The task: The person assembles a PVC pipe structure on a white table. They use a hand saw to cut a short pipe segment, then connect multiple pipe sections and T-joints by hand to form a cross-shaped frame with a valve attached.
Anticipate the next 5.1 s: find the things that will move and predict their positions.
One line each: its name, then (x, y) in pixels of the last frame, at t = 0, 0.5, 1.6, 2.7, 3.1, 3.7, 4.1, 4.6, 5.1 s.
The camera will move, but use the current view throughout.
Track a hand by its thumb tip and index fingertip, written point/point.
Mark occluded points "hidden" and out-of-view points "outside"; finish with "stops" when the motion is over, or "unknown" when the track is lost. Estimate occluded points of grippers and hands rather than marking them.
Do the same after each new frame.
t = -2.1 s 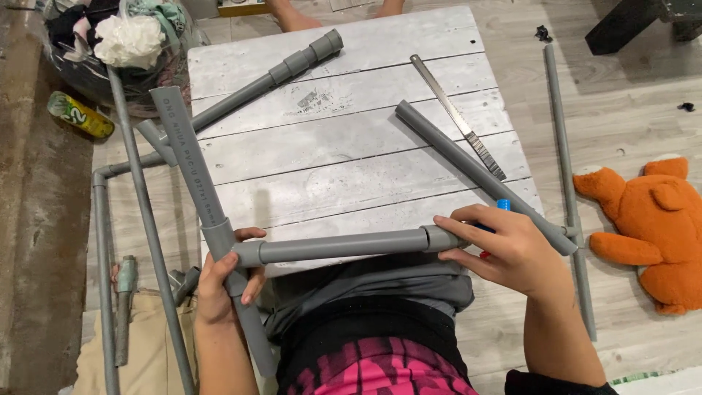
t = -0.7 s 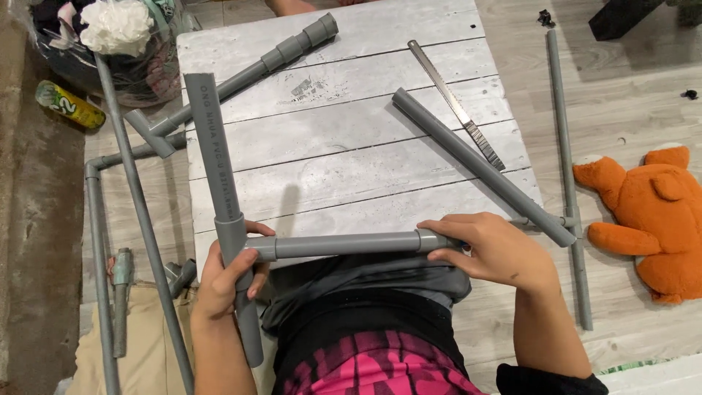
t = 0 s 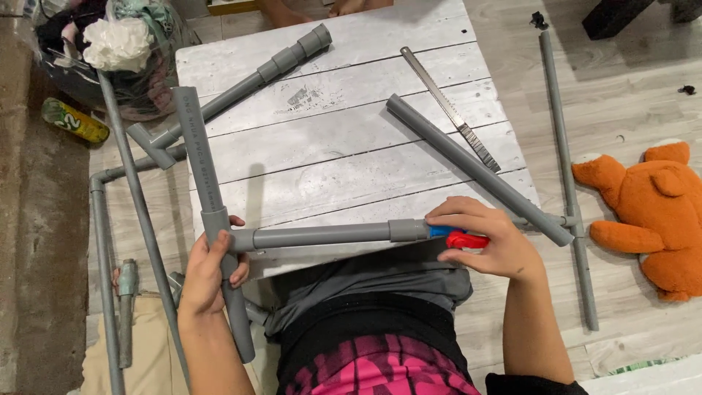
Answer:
grey T-shaped PVC pipe assembly with blue and red valve: (291, 236) (289, 239) (296, 238) (281, 242) (281, 240) (278, 235) (276, 237) (272, 236) (283, 182)
left hand: (221, 229)/(240, 223) (217, 224)/(242, 219) (243, 218)/(247, 219) (228, 228)/(225, 229) (226, 221)/(222, 223) (224, 217)/(221, 221) (222, 219)/(216, 223) (218, 211)/(216, 221) (178, 220)/(160, 194)
right hand: (441, 260)/(431, 225) (438, 255)/(432, 233) (432, 273)/(419, 240) (433, 280)/(425, 237) (425, 276)/(427, 244) (424, 268)/(420, 241) (417, 268)/(416, 248) (407, 264)/(410, 254) (410, 239)/(411, 246)

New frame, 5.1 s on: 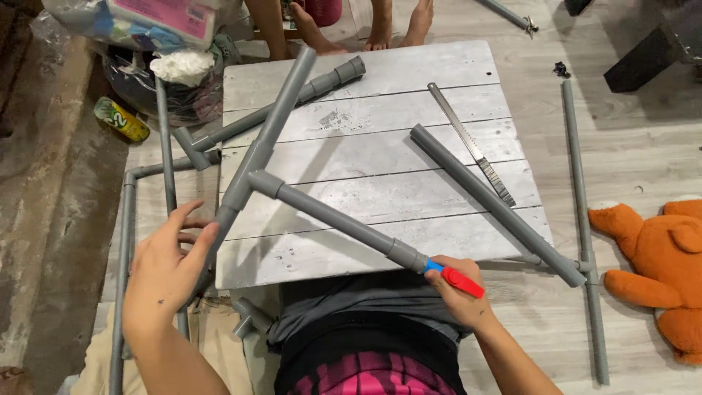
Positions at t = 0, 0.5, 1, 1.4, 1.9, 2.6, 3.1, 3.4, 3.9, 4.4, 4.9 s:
grey T-shaped PVC pipe assembly with blue and red valve: (309, 205) (350, 172) (337, 186) (341, 187) (340, 185) (337, 185) (343, 194) (348, 199) (359, 196) (372, 197) (384, 189)
grey PVC pipe with stepped reducer end: (269, 112) (269, 112) (269, 112) (269, 112) (282, 100) (275, 119) (268, 121) (257, 124) (220, 91) (168, 97) (147, 90)
small grey PVC T-joint: (193, 148) (193, 148) (193, 148) (193, 148) (188, 142) (186, 172) (191, 179) (180, 188) (181, 198) stops
left hand: (214, 230)/(201, 204) (196, 238)/(193, 220) (222, 244)/(234, 227) (191, 175)/(184, 158) (192, 136)/(191, 133) (193, 167)/(179, 154) (190, 165)/(188, 158) (171, 173)/(179, 168) (161, 186)/(182, 170) (157, 190)/(167, 187) (172, 191)/(165, 193)
right hand: (425, 272)/(424, 279) (424, 266)/(412, 267) (391, 317)/(398, 309) (395, 346)/(400, 330) (399, 337)/(399, 323) (364, 265)/(373, 229) (376, 285)/(380, 249) (389, 294)/(387, 247) (400, 299)/(393, 246) (407, 299)/(403, 246) (413, 297)/(413, 242)

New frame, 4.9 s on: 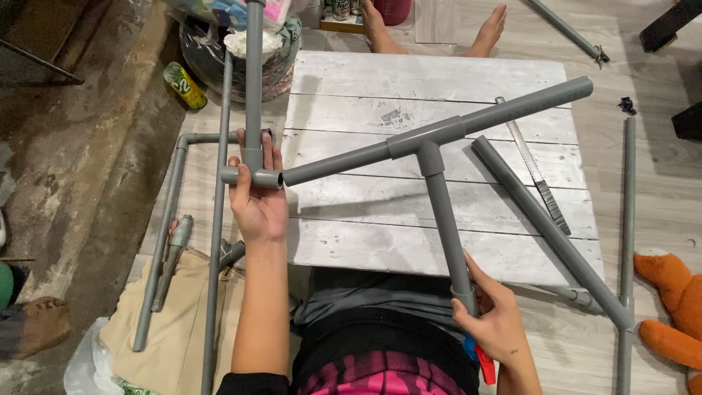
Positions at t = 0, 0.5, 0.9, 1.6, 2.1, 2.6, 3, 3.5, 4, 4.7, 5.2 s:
grey T-shaped PVC pipe assembly with blue and red valve: (440, 197) (420, 198) (397, 210) (402, 214) (402, 214) (402, 214) (402, 214) (402, 214) (402, 214) (402, 214) (401, 205)
grey PVC pipe with stepped reducer end: (254, 66) (251, 37) (312, 43) (577, 256) (570, 266) (613, 277) (688, 345) (635, 282) (496, 180) (449, 179) (196, 200)
small grey PVC T-joint: (252, 173) (245, 191) (267, 205) (385, 266) (421, 291) (426, 305) (382, 270) (339, 149) (353, 151) (361, 147) (361, 147)
left hand: (241, 166)/(235, 167) (238, 187)/(222, 181) (263, 198)/(245, 191) (389, 259)/(386, 225) (421, 300)/(431, 279) (445, 338)/(437, 280) (367, 247)/(389, 268) (339, 161)/(337, 144) (356, 161)/(353, 121) (368, 176)/(377, 153) (239, 204)/(238, 196)
right hand: (455, 309)/(460, 254) (440, 301)/(440, 251) (414, 278)/(419, 245) (497, 247)/(483, 246) (556, 240)/(542, 279) (586, 259)/(556, 298) outside/(696, 378) (607, 265)/(589, 274) (498, 257)/(486, 233) (474, 251)/(467, 220) (410, 258)/(418, 220)

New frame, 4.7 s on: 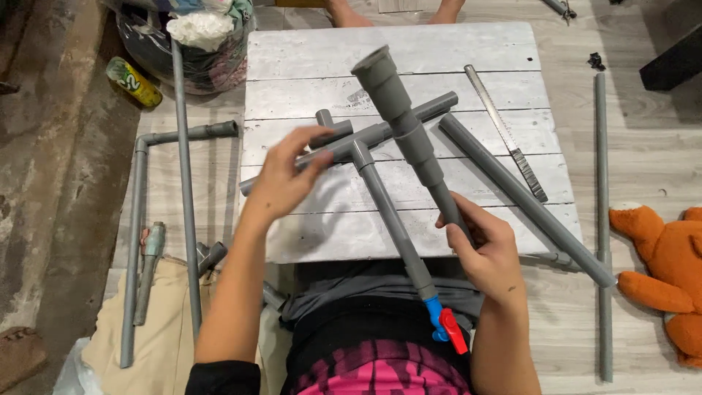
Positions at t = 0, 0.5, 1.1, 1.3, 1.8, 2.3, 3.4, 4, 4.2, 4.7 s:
grey T-shaped PVC pipe assembly with blue and red valve: (376, 189) (375, 185) (400, 173) (415, 172) (425, 173) (413, 178) (462, 194) (435, 190) (445, 196) (470, 178)
grey PVC pipe with stepped reducer end: (419, 154) (137, 211) (95, 261) (104, 252) (99, 257) (100, 254) (242, 178) (220, 176) (233, 157) (190, 157)
left hand: (333, 160)/(340, 134) (197, 205)/(196, 197) (102, 254)/(95, 245) (110, 246)/(103, 237) (110, 251)/(101, 240) (127, 247)/(114, 234) (178, 192)/(202, 175) (238, 177)/(243, 158) (245, 159)/(256, 140) (205, 167)/(206, 146)
right hand: (449, 225)/(440, 194) (388, 239)/(393, 199) (412, 241)/(414, 197) (424, 245)/(429, 198) (433, 246)/(439, 199) (425, 256)/(428, 206) (452, 262)/(469, 215) (431, 267)/(442, 215) (426, 296)/(450, 228) (437, 285)/(448, 226)

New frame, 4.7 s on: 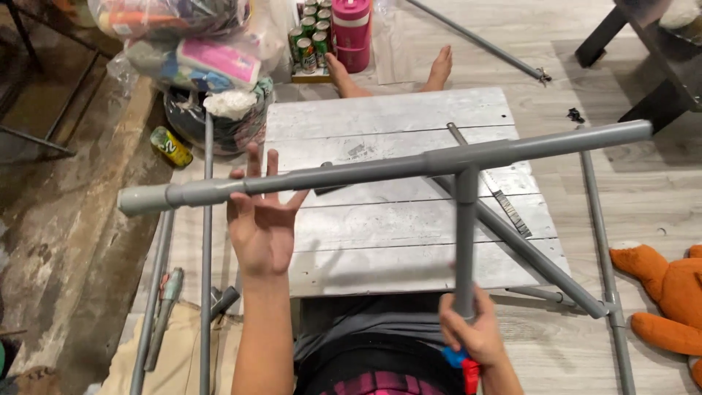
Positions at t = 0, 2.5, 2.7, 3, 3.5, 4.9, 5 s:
grey T-shaped PVC pipe assembly with blue and red valve: (466, 216) (578, 288) (537, 296) (483, 279) (488, 262) (461, 240) (505, 239)
grey PVC pipe with stepped reducer end: (230, 190) (543, 81) (489, 76) (412, 104) (327, 154) (266, 238) (252, 238)
right hand: (441, 316)/(448, 259) outside/(673, 269) (645, 321)/(625, 261) (644, 322)/(618, 258) (451, 325)/(457, 316) (477, 317)/(470, 295) (506, 317)/(493, 290)

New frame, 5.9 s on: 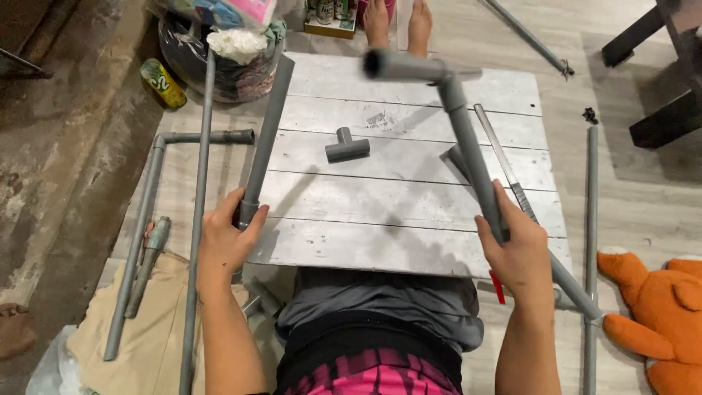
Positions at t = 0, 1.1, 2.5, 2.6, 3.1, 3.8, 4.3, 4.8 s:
grey T-shaped PVC pipe assembly with blue and red valve: (465, 137) (411, 143) stops
grey PVC pipe with stepped reducer end: (258, 170) (248, 191) (355, 223) (355, 225) (365, 237) (400, 248) (428, 273) (398, 229)
small grey PVC T-joint: (348, 148) (359, 145) (481, 263) (480, 269) (509, 288) (564, 284) (598, 310) (545, 275)
left hand: (264, 206)/(252, 195) (238, 231)/(229, 205) (296, 209)/(329, 203) (297, 209)/(329, 203) (327, 215)/(333, 209) (360, 242)/(339, 220) (381, 268)/(360, 243) (184, 235)/(167, 218)
right hand: (477, 217)/(495, 179) (364, 168)/(359, 134) (476, 271)/(473, 248) (474, 276)/(473, 253) (489, 302)/(472, 268) (555, 290)/(537, 271) (591, 322)/(577, 301) (528, 281)/(515, 262)

